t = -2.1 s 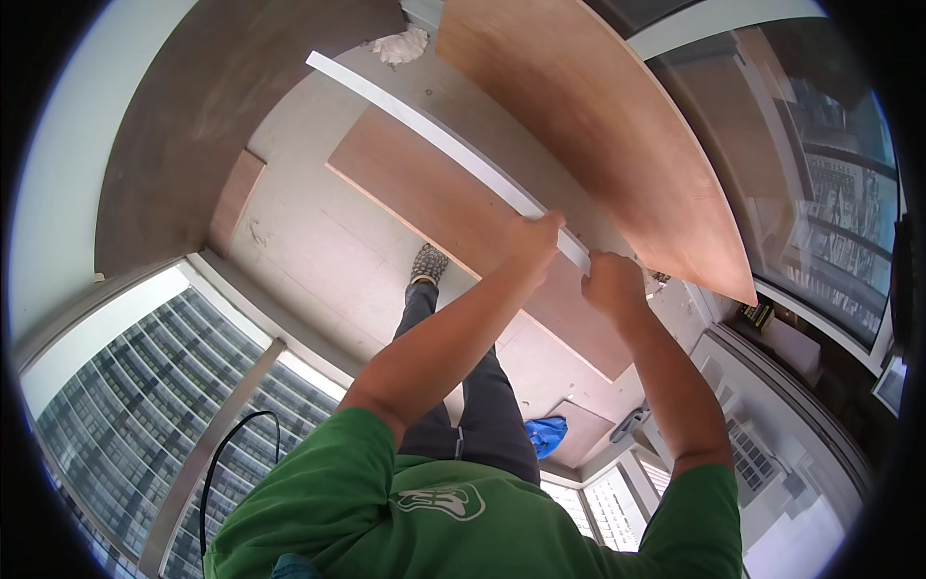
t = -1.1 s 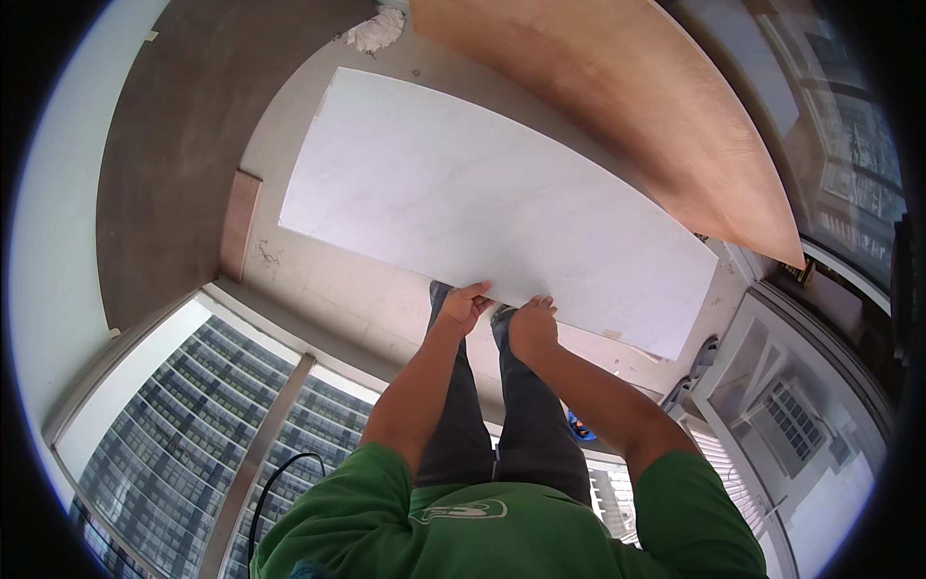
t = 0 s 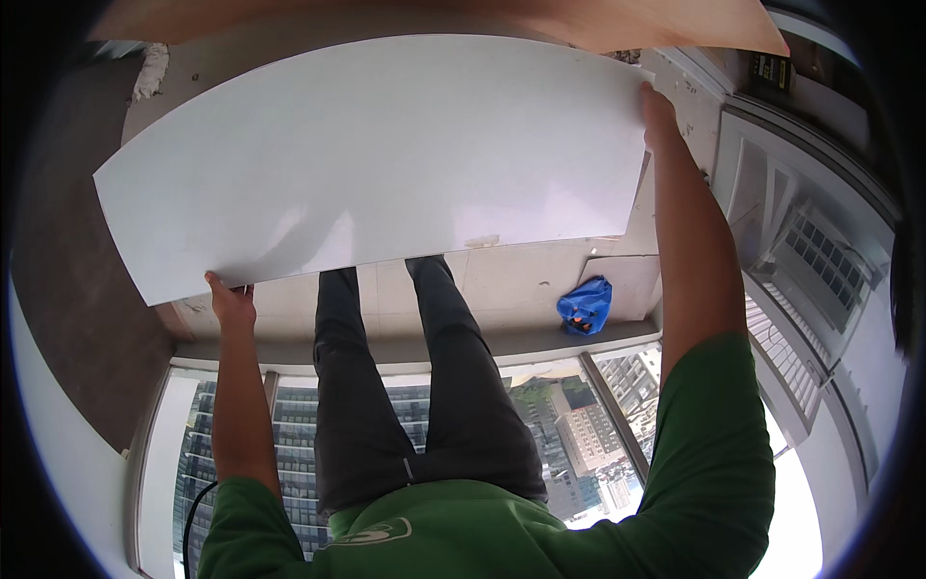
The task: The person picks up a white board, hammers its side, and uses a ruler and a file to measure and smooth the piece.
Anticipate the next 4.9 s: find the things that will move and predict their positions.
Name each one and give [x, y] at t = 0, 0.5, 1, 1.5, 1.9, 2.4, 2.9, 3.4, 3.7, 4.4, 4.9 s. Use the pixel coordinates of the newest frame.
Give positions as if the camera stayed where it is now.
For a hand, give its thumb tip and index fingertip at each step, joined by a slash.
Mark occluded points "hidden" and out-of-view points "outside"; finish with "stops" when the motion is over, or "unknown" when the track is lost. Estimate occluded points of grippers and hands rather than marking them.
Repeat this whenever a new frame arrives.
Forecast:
white laminated board: [383, 156] [423, 162] [423, 174] [418, 156] stops
left hand: [205, 271]/[222, 266] [206, 274]/[220, 267] [219, 263]/[236, 257] [266, 301]/[271, 311] [270, 287]/[295, 273] [281, 372]/[289, 370] [623, 320]/[594, 305] [561, 55]/[499, 47] [628, 105]/[595, 119] [726, 166]/[710, 159] unknown
right hand: [642, 80]/[640, 92] [657, 90]/[651, 110] [676, 127]/[670, 145] [591, 291]/[597, 286] [496, 430]/[460, 431] [473, 435]/[444, 423] [557, 424]/[533, 437] [645, 408]/[627, 417] [719, 388]/[696, 398] [745, 312]/[729, 323] [770, 249]/[755, 243]

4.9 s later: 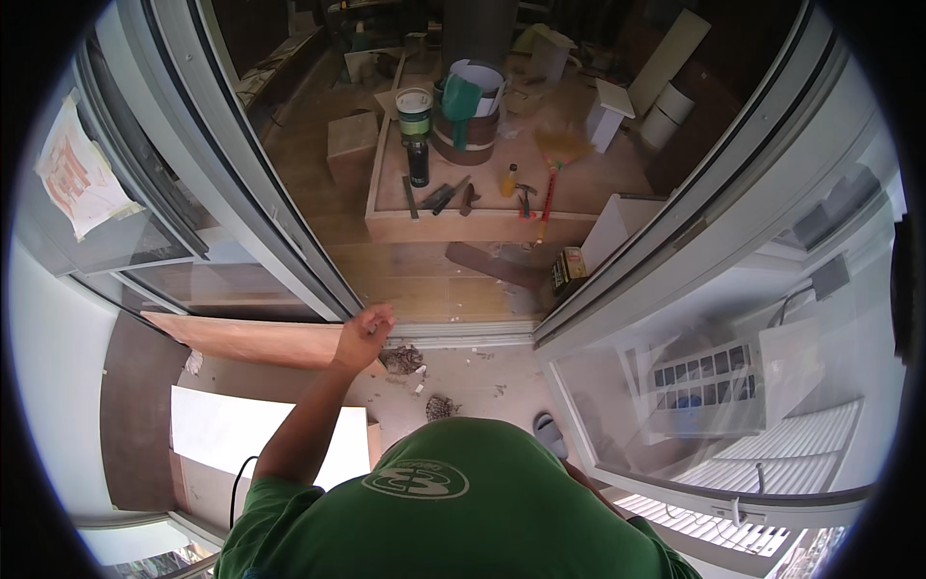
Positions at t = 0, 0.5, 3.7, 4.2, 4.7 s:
left hand: [389, 322]/[387, 312] [251, 100]/[283, 63] unknown
right hand: [543, 446]/[542, 449] [548, 371]/[552, 368] [534, 215]/[539, 219] [545, 207]/[546, 214] [534, 225]/[532, 238]

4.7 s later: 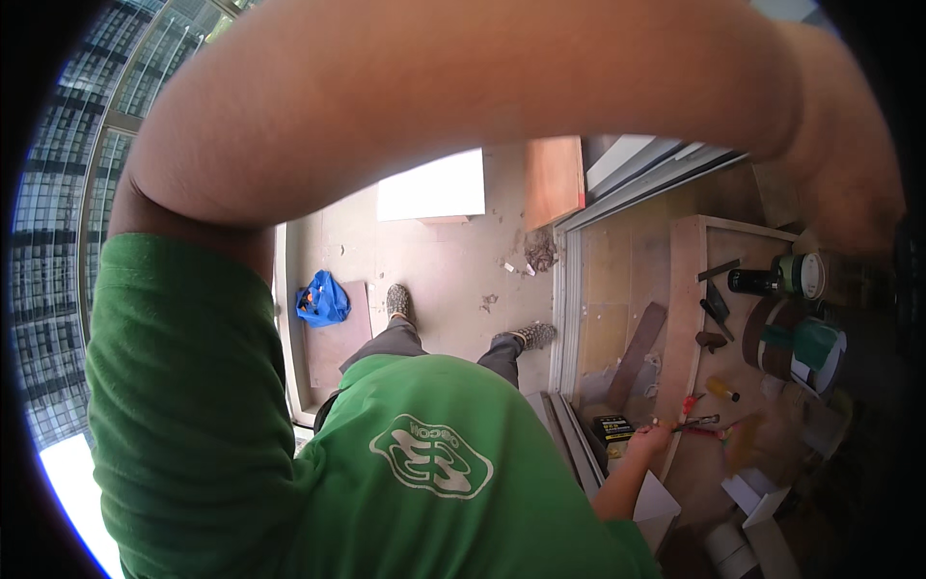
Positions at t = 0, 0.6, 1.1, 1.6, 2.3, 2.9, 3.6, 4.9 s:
white laminated board: [431, 181] [431, 181] [431, 181] [431, 181] [421, 131] [419, 119] [411, 121] [404, 122]
claw hammer with teal handle: [692, 424] [436, 258] [350, 220] [377, 176] [396, 136] [395, 186] [393, 155] [400, 214]
right hand: [675, 424]/[661, 420] [444, 289]/[436, 307] [355, 229]/[357, 243] [383, 179]/[398, 183] [395, 130]/[408, 125] [395, 177]/[408, 175] [391, 157]/[401, 153] [396, 211]/[410, 209]

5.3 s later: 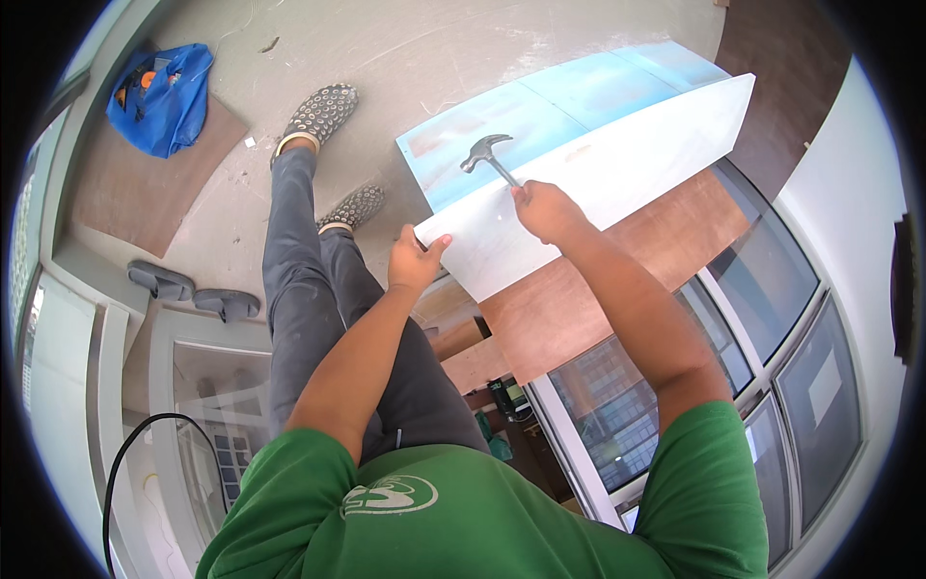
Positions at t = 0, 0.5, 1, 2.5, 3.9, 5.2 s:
white laminated board: [608, 181] [588, 180] [581, 156] [579, 200] [564, 181] [564, 200]
claw hammer with teal handle: [509, 178] [627, 154] [577, 147] [694, 122] [706, 81] [644, 120]
left hand: [450, 237]/[422, 243] [437, 244]/[402, 235] [503, 172]/[477, 141] [566, 174]/[553, 146] [539, 180]/[509, 162] [545, 178]/[514, 165]
right hand: [519, 188]/[527, 208] [630, 160]/[629, 180] [589, 169]/[582, 177] [680, 127]/[680, 141] [713, 88]/[712, 100] [659, 128]/[656, 147]

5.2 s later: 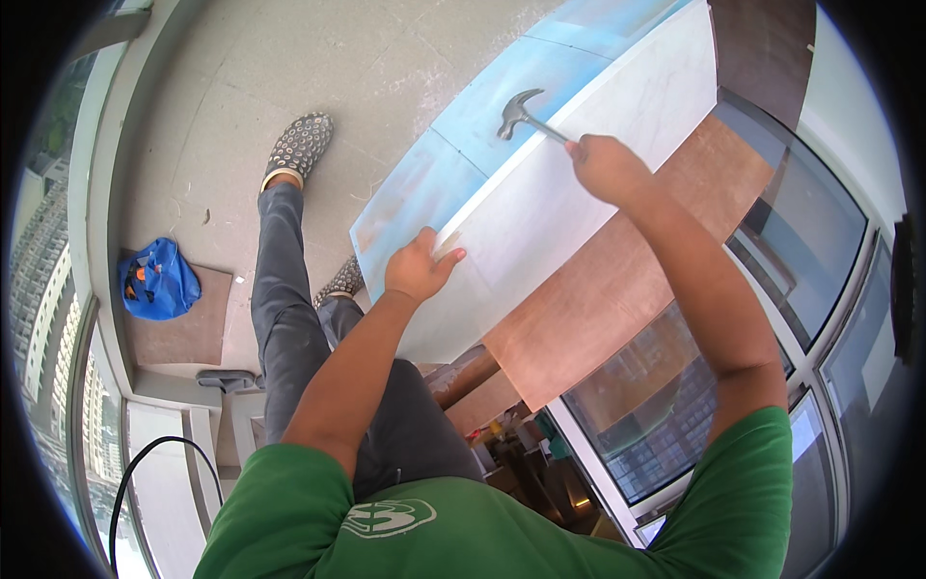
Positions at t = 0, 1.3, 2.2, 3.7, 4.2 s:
white laminated board: [557, 203] [499, 139] stops
claw hammer with teal handle: [554, 136] [538, 366] [537, 83] [629, 29] outside
left hand: [461, 253]/[430, 249] [554, 368]/[512, 350] [540, 102]/[506, 121] [639, 39]/[619, 44] outside
right hand: [573, 141]/[584, 161] [495, 434]/[486, 430] [597, 144]/[603, 145] [622, 90]/[642, 98] [621, 92]/[640, 99]

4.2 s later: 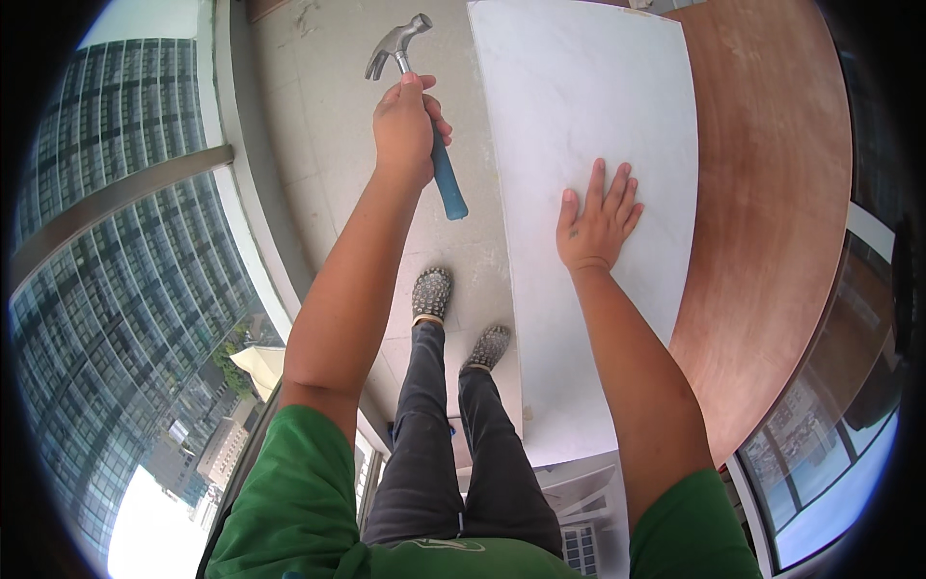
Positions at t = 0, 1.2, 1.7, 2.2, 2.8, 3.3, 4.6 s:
claw hammer with teal handle: [420, 104] [433, 109] [440, 38] [471, 23] [481, 29] [454, 70] [506, 165]
left hand: [409, 79]/[433, 87] [429, 86]/[448, 106] [422, 2]/[443, 31] [452, 1]/[464, 23] [470, 27]/[473, 57] [448, 7]/[462, 33] [490, 155]/[492, 178]

